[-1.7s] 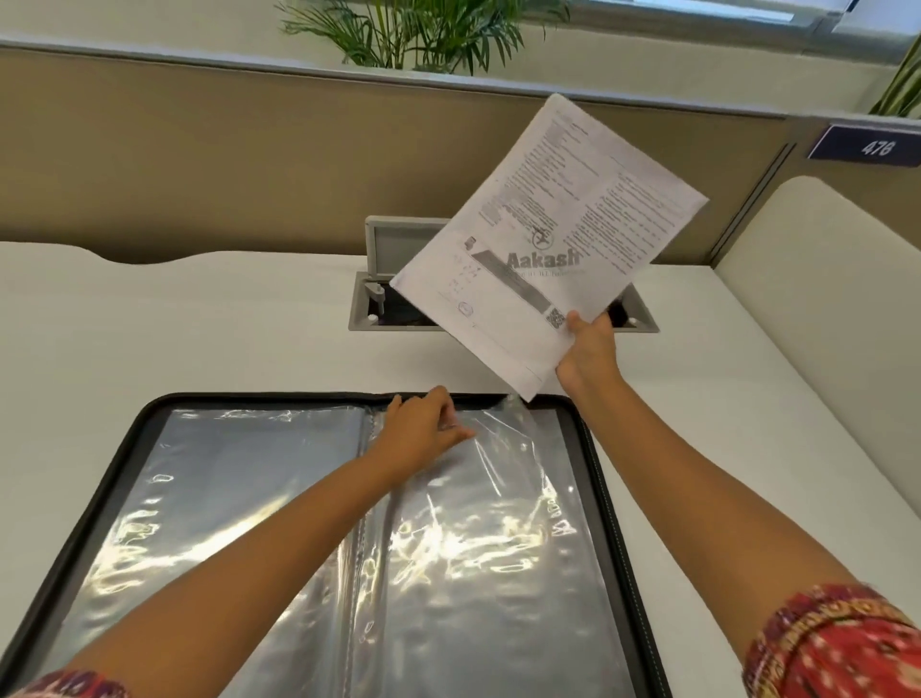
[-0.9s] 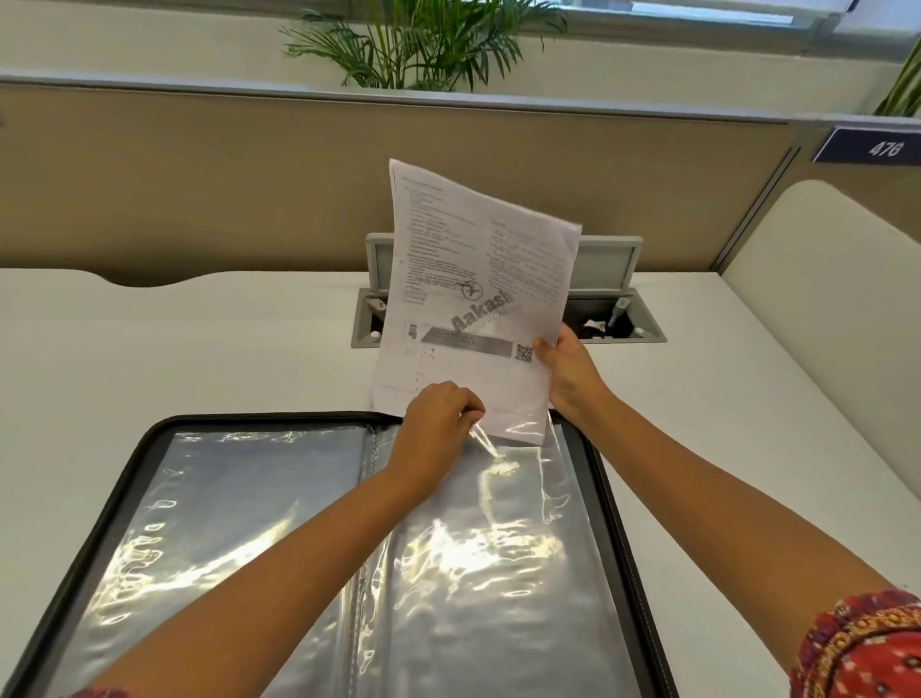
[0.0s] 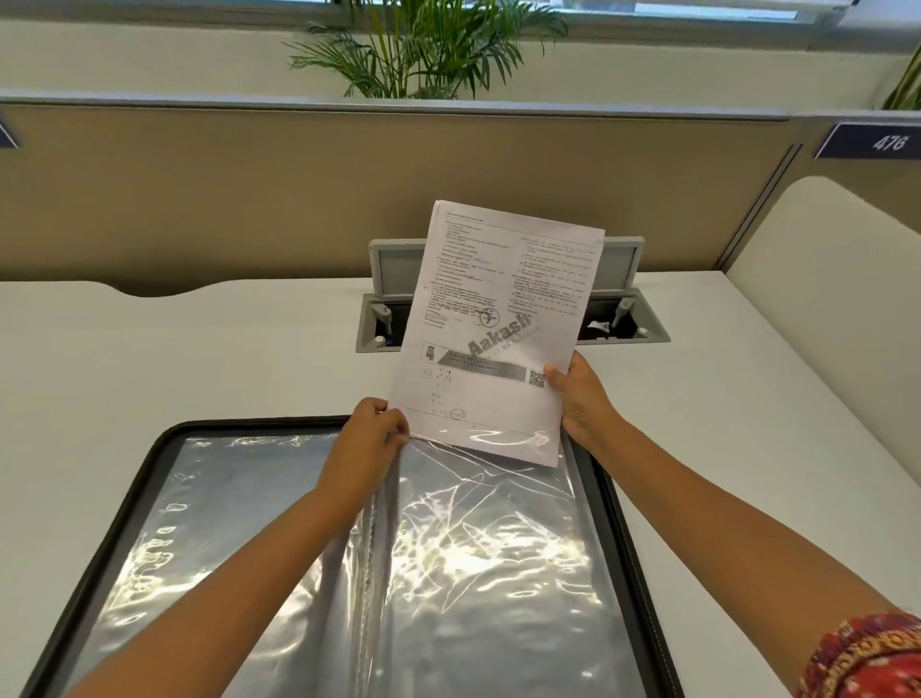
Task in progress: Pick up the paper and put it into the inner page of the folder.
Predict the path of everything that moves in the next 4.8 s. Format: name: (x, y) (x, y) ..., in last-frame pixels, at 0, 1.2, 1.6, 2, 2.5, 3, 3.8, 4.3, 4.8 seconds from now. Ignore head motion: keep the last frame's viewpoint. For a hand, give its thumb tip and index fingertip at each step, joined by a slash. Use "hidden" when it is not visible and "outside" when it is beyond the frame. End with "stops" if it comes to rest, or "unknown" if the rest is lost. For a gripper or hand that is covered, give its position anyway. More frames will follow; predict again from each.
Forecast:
white printed paper: (492, 328) (489, 336) (483, 343) (484, 356) (477, 386) (488, 406) (495, 414) (485, 450) (487, 515)
left hand: (401, 436)/(405, 435) (396, 426)/(399, 426) (404, 423)/(408, 425) (399, 440)/(407, 446) (407, 427)/(405, 400) (429, 456)/(423, 415) (434, 454)/(410, 409) (392, 577)/(386, 497) (353, 642)/(360, 596)
right hand: (541, 366)/(541, 349) (551, 366)/(549, 344) (545, 370)/(543, 350) (546, 378)/(541, 361) (544, 400)/(536, 376) (546, 332)/(564, 330) (522, 322)/(508, 325) (511, 332)/(495, 345) (520, 390)/(504, 403)

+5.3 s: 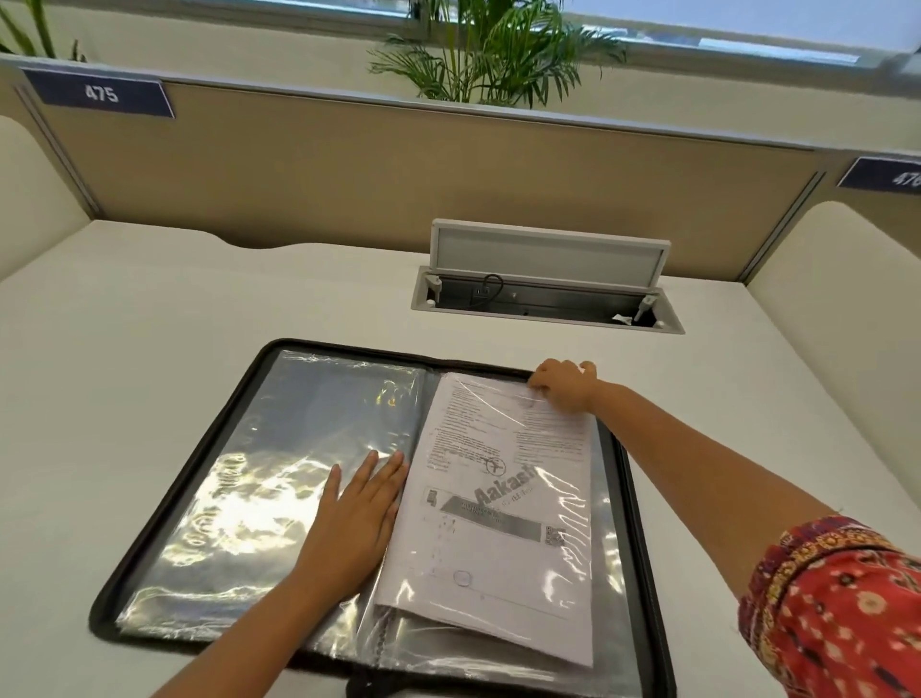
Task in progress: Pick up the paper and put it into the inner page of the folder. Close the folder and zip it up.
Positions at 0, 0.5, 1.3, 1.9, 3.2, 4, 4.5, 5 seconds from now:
white printed paper: (499, 492) (507, 484) (504, 502) (511, 487) (513, 449) stops
maroon and black zip folder: (400, 499) (400, 499) (400, 499) (400, 499) (400, 499) (400, 499) (400, 499) (420, 458)
left hand: (401, 499)/(406, 455) (401, 498)/(405, 457) (401, 499)/(405, 456) (410, 476)/(415, 441) (415, 444)/(416, 412) (311, 456)/(298, 421) (223, 463)/(188, 471) (191, 422)/(180, 453)
right hand: (537, 387)/(526, 388) (520, 384)/(520, 375) (530, 370)/(525, 372) (531, 373)/(528, 362) (575, 477)/(585, 448) (578, 495)/(588, 462) stops

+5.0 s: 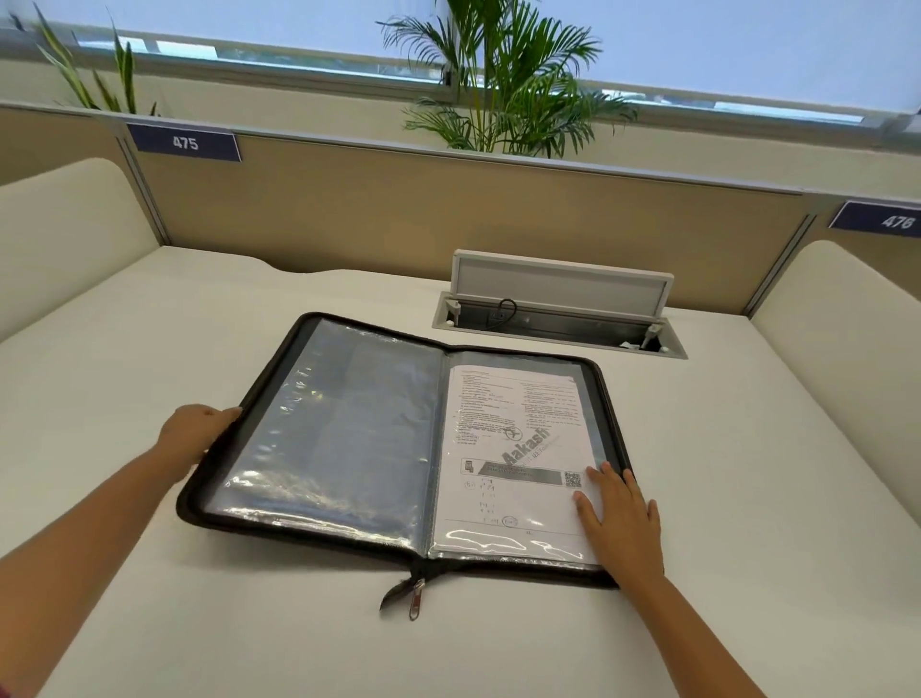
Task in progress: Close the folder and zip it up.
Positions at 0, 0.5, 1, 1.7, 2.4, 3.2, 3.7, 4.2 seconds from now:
maroon and black zip folder: (435, 449) (444, 448) (462, 444) (551, 434) stops
left hand: (239, 408)/(228, 434) (256, 316)/(280, 344) (399, 333)/(431, 347) (427, 408)/(452, 423) (415, 525)/(422, 523) (436, 561)/(417, 582) (428, 545)/(393, 577) (432, 530)/(392, 581)
right hand: (579, 494)/(590, 467) (620, 474)/(616, 457) (615, 439)/(589, 425) (697, 443)/(634, 442) (686, 504)/(674, 497) (405, 619)/(446, 602) (389, 613)/(425, 607) (430, 607)/(452, 604)

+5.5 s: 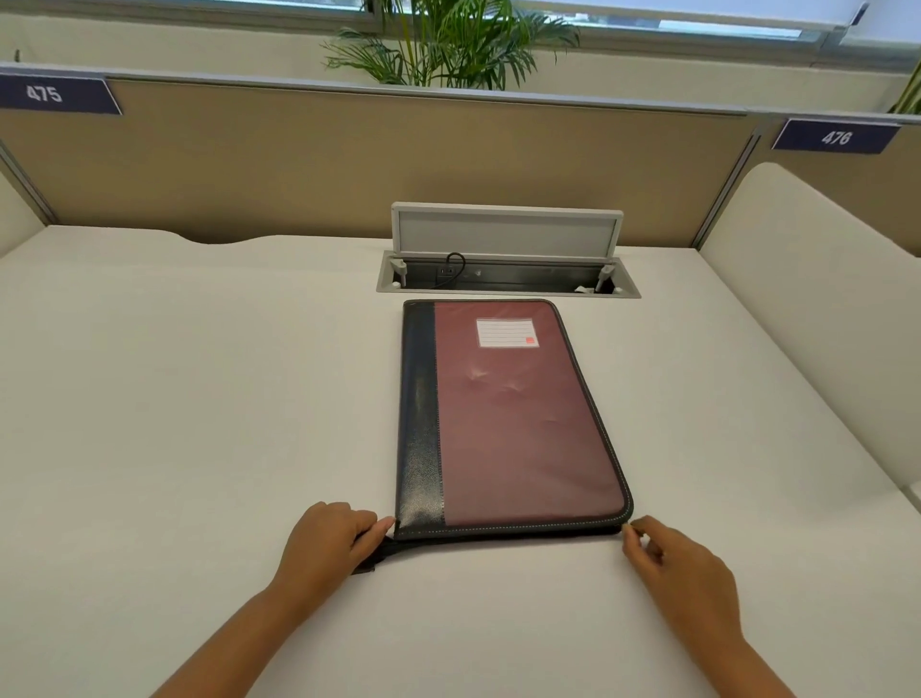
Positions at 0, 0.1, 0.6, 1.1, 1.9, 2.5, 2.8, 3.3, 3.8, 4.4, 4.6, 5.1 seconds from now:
left hand: (387, 515)/(347, 546) (391, 513)/(349, 545) (400, 461)/(389, 455) (439, 455)/(435, 413) (412, 491)/(406, 441) (413, 488)/(406, 443) (409, 483)/(406, 445) (409, 483)/(407, 447) (409, 481)/(414, 459) (408, 484)/(415, 467) (409, 484)/(418, 472) (413, 495)/(415, 458)
right hand: (626, 539)/(633, 552) (630, 534)/(638, 548) (629, 518)/(628, 511) (623, 536)/(630, 536) (587, 467)/(591, 476) (567, 378)/(573, 386) (559, 341)/(569, 349) (539, 314)/(544, 316) (456, 310)/(466, 309) (394, 308)/(400, 308) (402, 298)/(395, 294) (478, 371)/(484, 335)

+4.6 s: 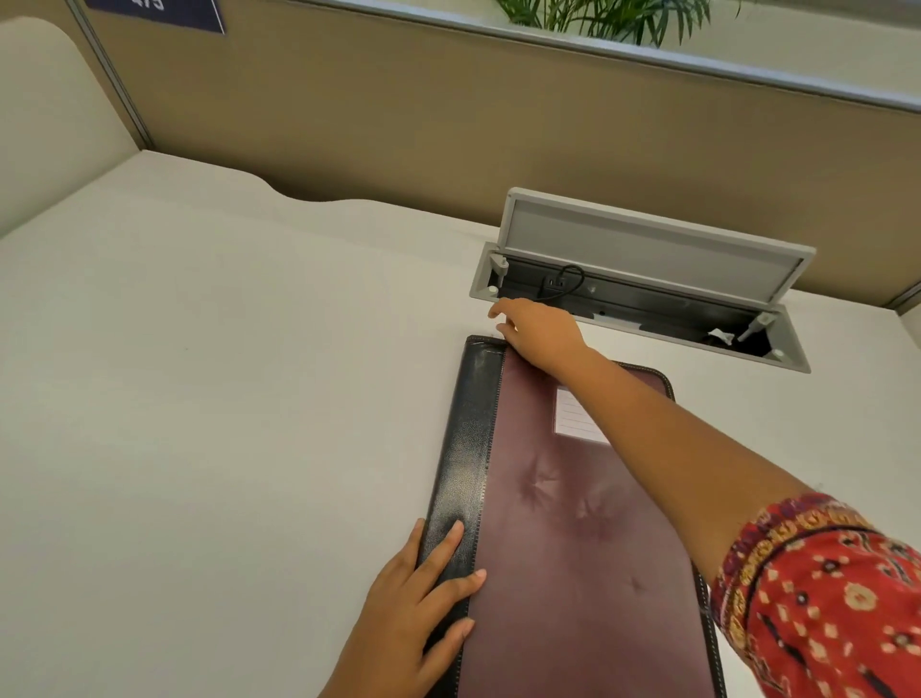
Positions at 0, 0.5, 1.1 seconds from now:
left hand: (476, 612)/(488, 582) (476, 617)/(487, 563) (483, 569)/(486, 505)
right hand: (500, 321)/(492, 313) (583, 449)/(599, 401) (589, 620)/(614, 548)

